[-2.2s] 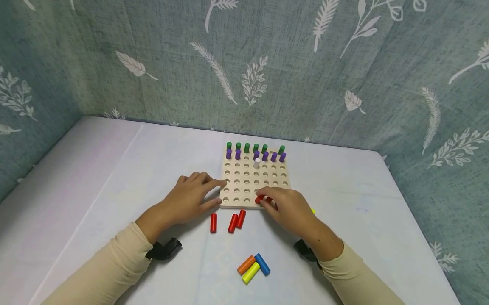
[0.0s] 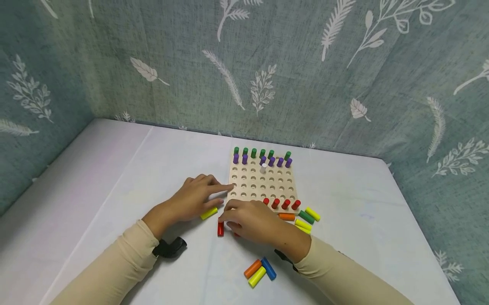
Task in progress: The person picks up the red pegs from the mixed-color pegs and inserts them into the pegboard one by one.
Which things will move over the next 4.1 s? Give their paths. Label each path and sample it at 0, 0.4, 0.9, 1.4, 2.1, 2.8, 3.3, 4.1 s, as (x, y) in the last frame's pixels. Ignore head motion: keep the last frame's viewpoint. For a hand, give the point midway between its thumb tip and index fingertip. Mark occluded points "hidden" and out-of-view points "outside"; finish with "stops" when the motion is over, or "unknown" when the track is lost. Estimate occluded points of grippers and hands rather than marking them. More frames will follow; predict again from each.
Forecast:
red peg: (221, 228) (220, 229) (220, 230) (219, 230) (232, 212) (246, 198) (253, 191) (255, 198)
right hand: (217, 224) (214, 228) (213, 231) (214, 230) (225, 214) (238, 199) (244, 194) (246, 199)

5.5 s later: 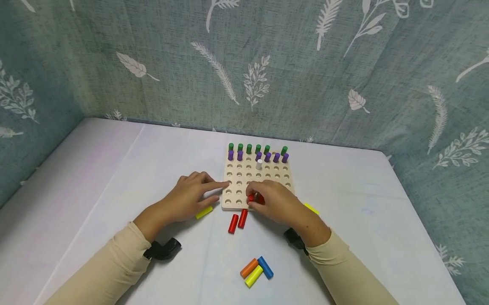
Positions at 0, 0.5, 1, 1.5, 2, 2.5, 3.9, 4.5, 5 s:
red peg: (233, 224) (233, 224) (233, 224) (233, 224) (233, 225) (232, 226) (233, 203) (239, 196) (240, 193)
right hand: (242, 202) (241, 197) (236, 202) (233, 212) (229, 221) (226, 226) (226, 202) (228, 195) (231, 195)

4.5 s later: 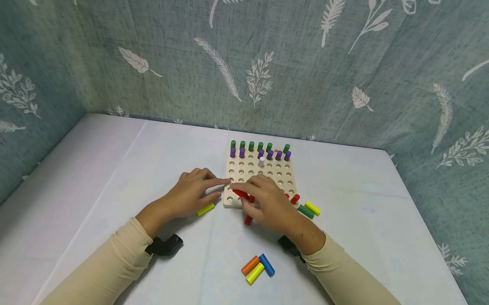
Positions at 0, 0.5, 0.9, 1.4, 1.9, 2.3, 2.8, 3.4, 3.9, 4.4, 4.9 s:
right hand: (231, 192) (233, 192) (233, 195) (233, 197) (235, 197) (235, 196) (234, 198) (233, 199) (234, 197) (238, 197) (237, 209)

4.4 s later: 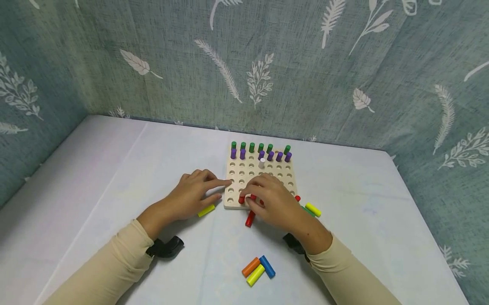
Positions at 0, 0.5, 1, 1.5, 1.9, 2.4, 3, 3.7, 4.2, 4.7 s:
right hand: (238, 199) (238, 210) (240, 218) (237, 225) (236, 223) (235, 221) (232, 218) (233, 218) (234, 216) (233, 213)

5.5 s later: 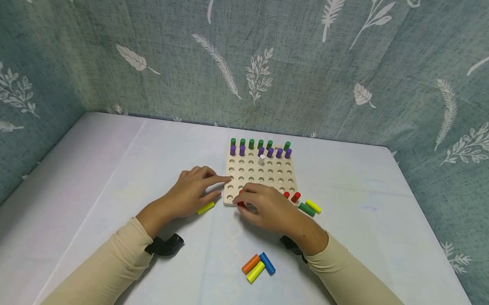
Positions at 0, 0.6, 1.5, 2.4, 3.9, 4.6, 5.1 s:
red peg: (242, 204) (243, 199) (242, 196) (237, 197) stops
right hand: (230, 207) (232, 201) (233, 196) (230, 198) (227, 196) stops

